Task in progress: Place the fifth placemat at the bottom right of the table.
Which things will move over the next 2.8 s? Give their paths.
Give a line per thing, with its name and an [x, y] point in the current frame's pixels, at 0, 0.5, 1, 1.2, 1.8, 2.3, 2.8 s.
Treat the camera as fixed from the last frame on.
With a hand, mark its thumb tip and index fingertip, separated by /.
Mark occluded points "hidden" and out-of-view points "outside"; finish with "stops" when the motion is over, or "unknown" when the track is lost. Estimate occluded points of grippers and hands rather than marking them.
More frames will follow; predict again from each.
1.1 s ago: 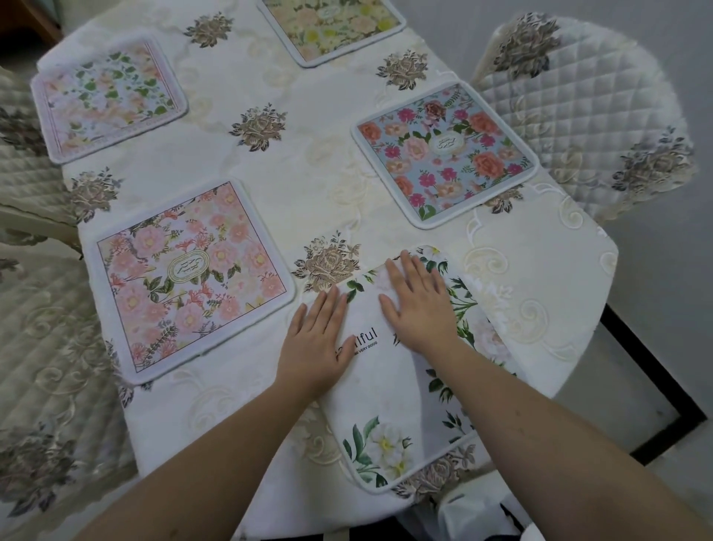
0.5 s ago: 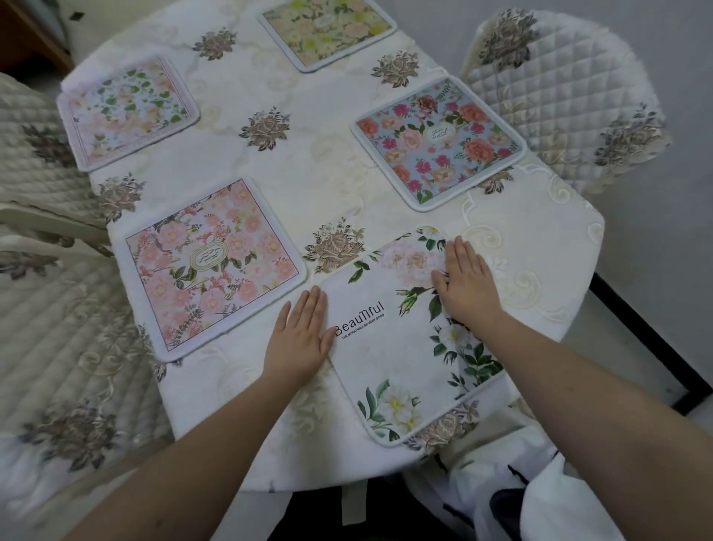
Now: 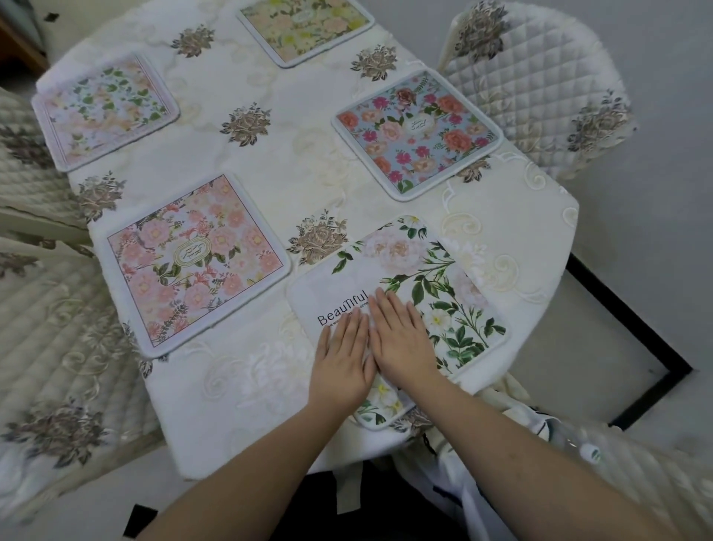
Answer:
left hand: [367, 349]/[359, 320] [376, 360]/[361, 320] [365, 365]/[358, 326] [356, 369]/[352, 328] [341, 344]/[349, 314] [333, 352]/[333, 307] [314, 351]/[317, 301]
right hand: [374, 327]/[378, 300] [407, 308]/[411, 280] [460, 309]/[466, 282] [481, 304]/[490, 280] [354, 353]/[368, 323] [364, 372]/[390, 346] [396, 415]/[439, 390]

